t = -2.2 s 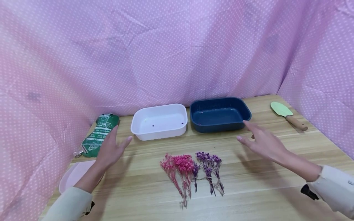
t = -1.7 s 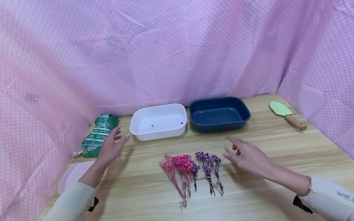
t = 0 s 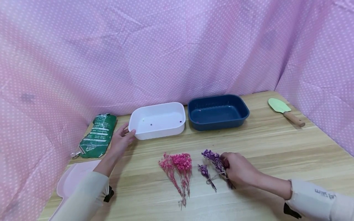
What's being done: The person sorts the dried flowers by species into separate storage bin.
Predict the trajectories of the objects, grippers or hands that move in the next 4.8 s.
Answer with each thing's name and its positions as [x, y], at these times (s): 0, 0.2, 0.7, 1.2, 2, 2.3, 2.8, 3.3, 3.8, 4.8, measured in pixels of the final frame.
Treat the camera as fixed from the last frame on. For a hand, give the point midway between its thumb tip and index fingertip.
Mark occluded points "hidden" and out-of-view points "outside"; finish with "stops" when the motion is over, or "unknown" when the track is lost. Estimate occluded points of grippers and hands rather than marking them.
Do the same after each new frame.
purple dried flower sprig: [221, 165] [221, 165] [216, 161] [213, 153] [214, 141] [209, 132] [191, 116] [182, 99] [169, 109] [159, 127]
purple dried flower sprig: [214, 162] [213, 163] [209, 167] [209, 162] [205, 165] stops
right hand: [226, 169] [225, 169] [220, 171] [220, 160] [218, 147] [211, 138] [193, 122] [182, 102] [169, 111] [185, 113]

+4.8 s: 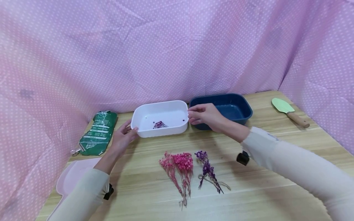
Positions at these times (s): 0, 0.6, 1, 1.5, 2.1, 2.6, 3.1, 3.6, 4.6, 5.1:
purple dried flower sprig: [207, 166] [207, 166] [207, 166] [207, 166] [206, 167] [207, 159] [211, 158] [212, 157] [196, 140] [188, 126]
small purple dried flower sprig: [205, 173] [205, 173] [205, 173] [205, 173] [206, 175] [208, 170] [214, 168] [217, 163] [221, 165] [222, 165]
right hand: [187, 112] [211, 139] [214, 150] [209, 166] [207, 176] [208, 165] [215, 161] [215, 159] [197, 143] [188, 128]

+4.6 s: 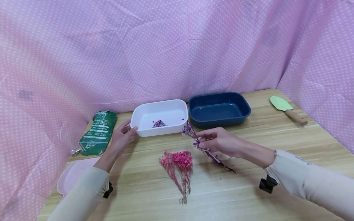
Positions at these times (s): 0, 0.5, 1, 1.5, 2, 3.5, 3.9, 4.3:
purple dried flower sprig: [195, 139] [187, 125] [178, 107] [172, 106] [166, 117] stops
right hand: [196, 142] [187, 127] [176, 108] [169, 108] [172, 107] [223, 151] [219, 166] [220, 164]

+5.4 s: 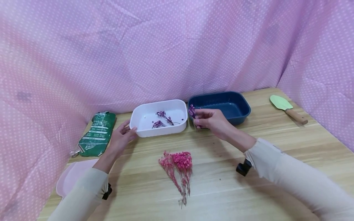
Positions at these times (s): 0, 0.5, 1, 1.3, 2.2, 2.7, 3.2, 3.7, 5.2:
small purple dried flower sprig: [194, 115] [176, 103] [168, 122] stops
light pink dried flower sprig: [169, 168] [169, 168] [169, 168] [169, 168] [169, 168] [169, 168] [169, 168] [169, 168] [164, 156]
right hand: [193, 117] [174, 103] [170, 107] [174, 107] [244, 125] [251, 125] [260, 113] [250, 104] [248, 106]

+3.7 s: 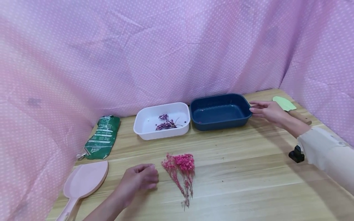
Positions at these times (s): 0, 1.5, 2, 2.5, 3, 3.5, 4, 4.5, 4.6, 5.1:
light pink dried flower sprig: [172, 170] [166, 157] [174, 156] [175, 138] [181, 122] [193, 114] [195, 112] [203, 113] [199, 113] [199, 113]
left hand: [153, 168] [170, 169] [178, 166] [179, 150] [187, 130] [198, 120] [201, 115] [195, 112] [192, 111] [173, 135]

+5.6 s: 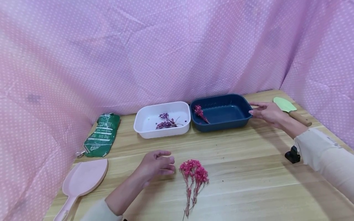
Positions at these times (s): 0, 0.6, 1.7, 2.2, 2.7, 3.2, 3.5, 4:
bright pink dried flower sprig: [189, 175] [189, 175] [183, 160] [186, 146] [188, 134] [187, 117] [193, 111] [198, 107]
bright pink dried flower sprig: [200, 182] [200, 182] [202, 185] [192, 183] stops
left hand: [171, 157] [181, 183] [177, 173] [184, 157] [187, 144] [188, 125] [194, 119] [201, 111]

